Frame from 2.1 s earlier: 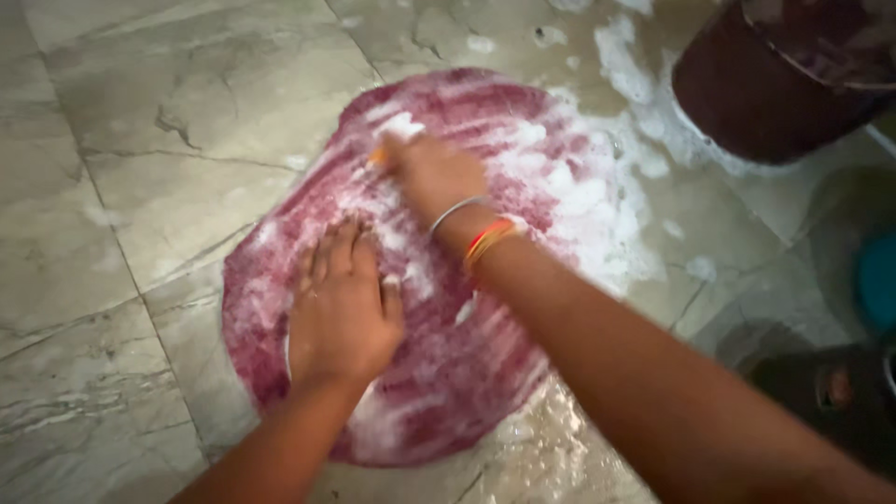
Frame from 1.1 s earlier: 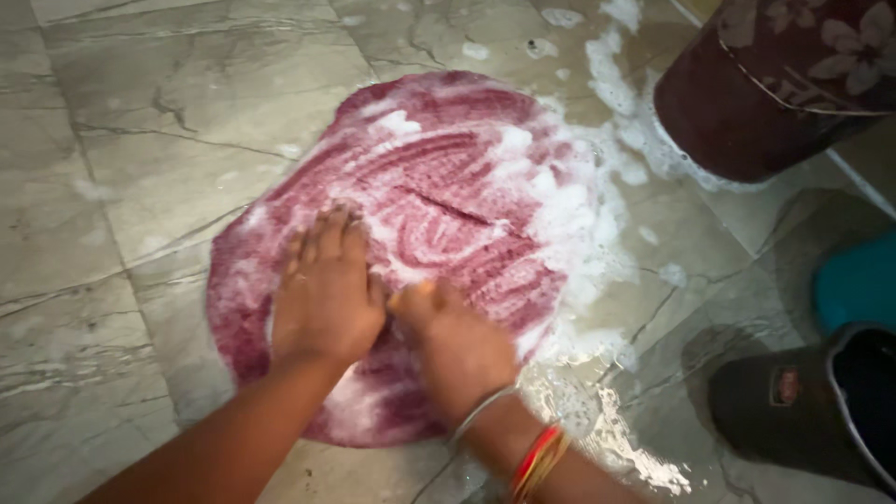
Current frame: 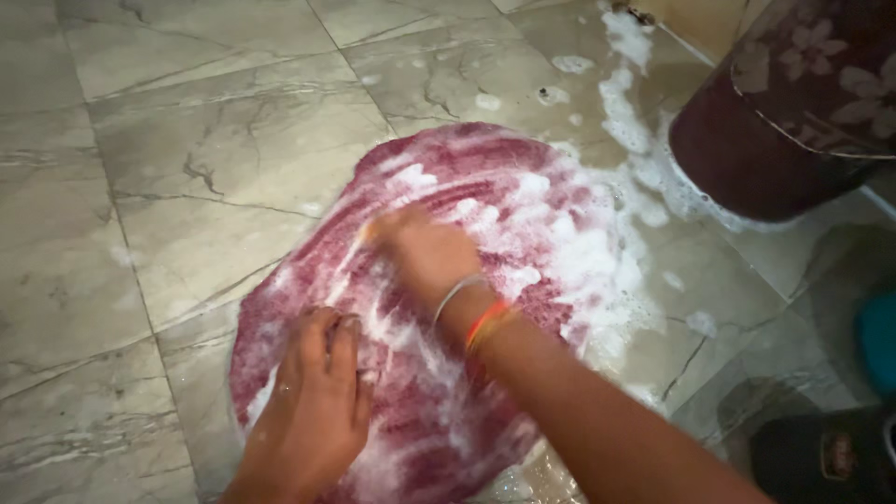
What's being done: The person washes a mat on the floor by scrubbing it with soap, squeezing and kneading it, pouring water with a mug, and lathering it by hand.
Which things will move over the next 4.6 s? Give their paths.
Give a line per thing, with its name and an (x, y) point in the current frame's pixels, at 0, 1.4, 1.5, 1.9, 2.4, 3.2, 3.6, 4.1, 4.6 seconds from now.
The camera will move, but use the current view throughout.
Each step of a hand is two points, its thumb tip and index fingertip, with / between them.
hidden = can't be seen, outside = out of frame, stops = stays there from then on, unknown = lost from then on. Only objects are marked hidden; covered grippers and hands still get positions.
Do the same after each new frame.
orange scrub brush: (372, 235) (466, 352) (388, 422) (509, 346) (507, 346) (418, 316) (507, 203) (444, 228) (445, 275)
left hand: (365, 378)/(351, 315) (321, 471)/(325, 473) (334, 465)/(335, 447) (327, 436)/(332, 425) (345, 418)/(345, 402) (409, 318)/(408, 273) (406, 325)/(402, 285) (342, 391)/(339, 358) (318, 448)/(313, 418)
right hand: (395, 244)/(387, 240) (466, 361)/(477, 345) (401, 445)/(403, 420) (507, 346)/(521, 344) (503, 353)/(523, 336) (438, 328)/(435, 310) (511, 202)/(520, 182) (452, 238)/(451, 221) (455, 292)/(448, 270)

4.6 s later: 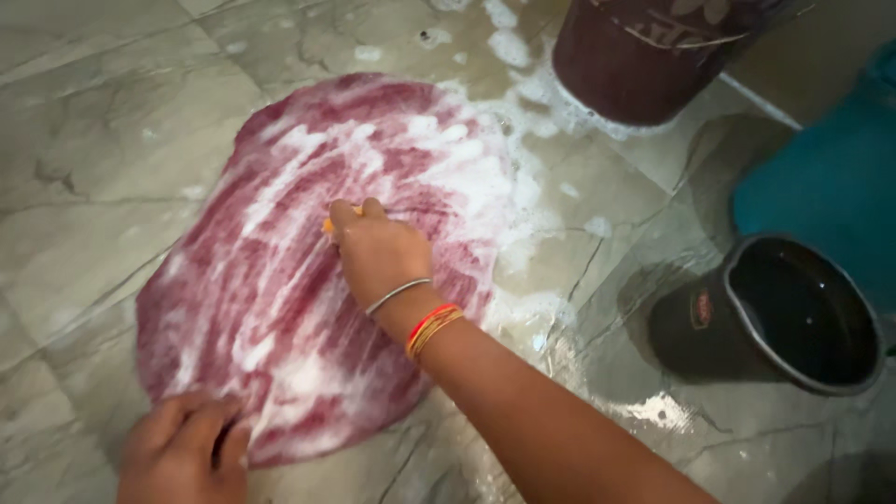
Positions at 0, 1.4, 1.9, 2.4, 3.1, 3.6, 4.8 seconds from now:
orange scrub brush: (335, 227) (127, 292) (86, 291) (95, 275) (261, 135) (249, 114) (422, 113)
left hand: (247, 425)/(233, 398) (237, 456)/(229, 434) (233, 439)/(239, 411) (231, 428)/(249, 390) (262, 215)/(251, 174) (264, 215)/(250, 188) (290, 123)/(294, 116)
right hand: (349, 242)/(337, 221) (164, 291)/(138, 279) (103, 294)/(95, 290) (139, 274)/(107, 264) (287, 140)/(290, 139) (263, 121)/(247, 123) (432, 114)/(430, 115)

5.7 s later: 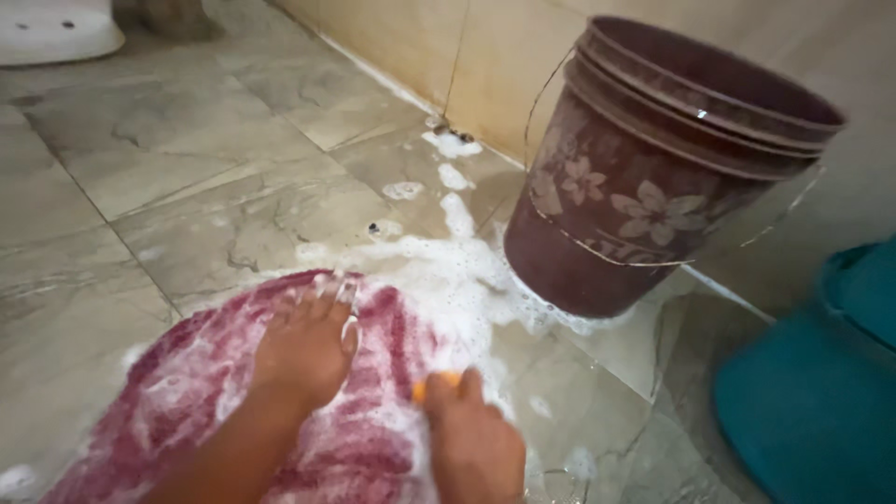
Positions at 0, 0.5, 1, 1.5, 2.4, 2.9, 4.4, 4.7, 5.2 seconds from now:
orange scrub brush: (433, 389) (424, 432) (403, 483) (409, 487) (442, 413) outside outside outside outside
left hand: (356, 324)/(350, 281) (386, 409)/(396, 366) outside/(360, 441) outside/(356, 462) outside outside outside outside outside
right hand: (437, 410)/(435, 397) (424, 470)/(422, 437) outside/(410, 490) outside (453, 434)/(453, 419) outside outside outside outside

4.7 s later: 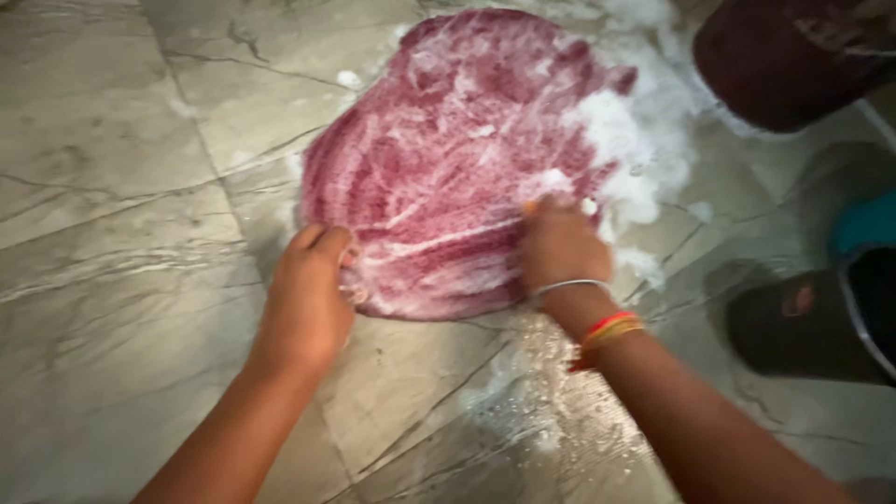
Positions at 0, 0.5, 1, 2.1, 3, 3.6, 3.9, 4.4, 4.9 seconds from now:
orange scrub brush: (532, 214) (380, 171) (312, 111) (578, 160) (540, 37) (608, 141) (510, 186) (581, 139) (589, 128)
left hand: (340, 286)/(355, 243) (342, 301)/(359, 253) (374, 322)/(388, 279) (447, 208)/(447, 162) (436, 185)/(407, 138) (439, 174)/(412, 121) (480, 205)/(494, 150) (446, 206)/(489, 155) (484, 152)/(502, 114)
right hand: (530, 225)/(534, 212) (394, 190)/(384, 166) (315, 123)/(312, 114) (573, 173)/(577, 173) (546, 51)/(545, 32) (602, 153)/(604, 143) (509, 209)/(508, 193) (583, 159)/(581, 142) (578, 148)/(584, 139)

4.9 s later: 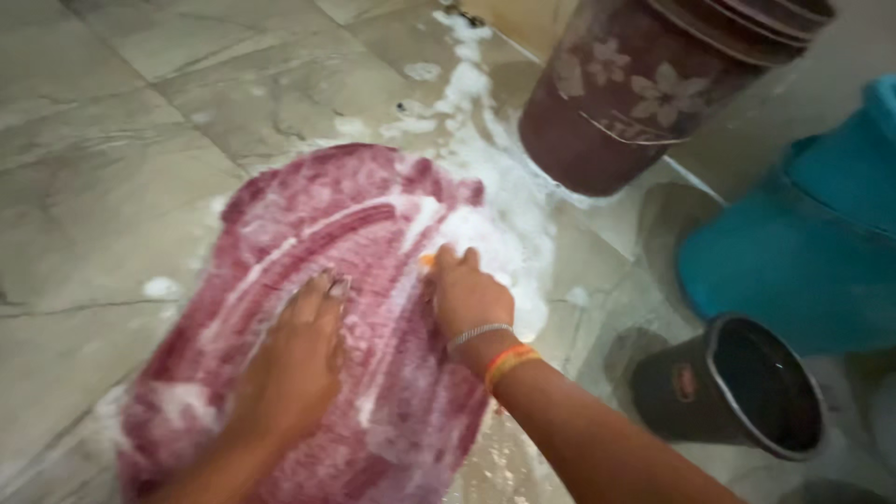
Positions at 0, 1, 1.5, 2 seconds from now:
orange scrub brush: (431, 265) (488, 304) (450, 298) (314, 230)
left hand: (334, 337)/(340, 289) (335, 342)/(338, 302) (291, 361)/(290, 321) (226, 366)/(205, 316)
right hand: (428, 288)/(431, 273) (490, 324)/(492, 314) (461, 325)/(460, 307) (323, 236)/(325, 227)

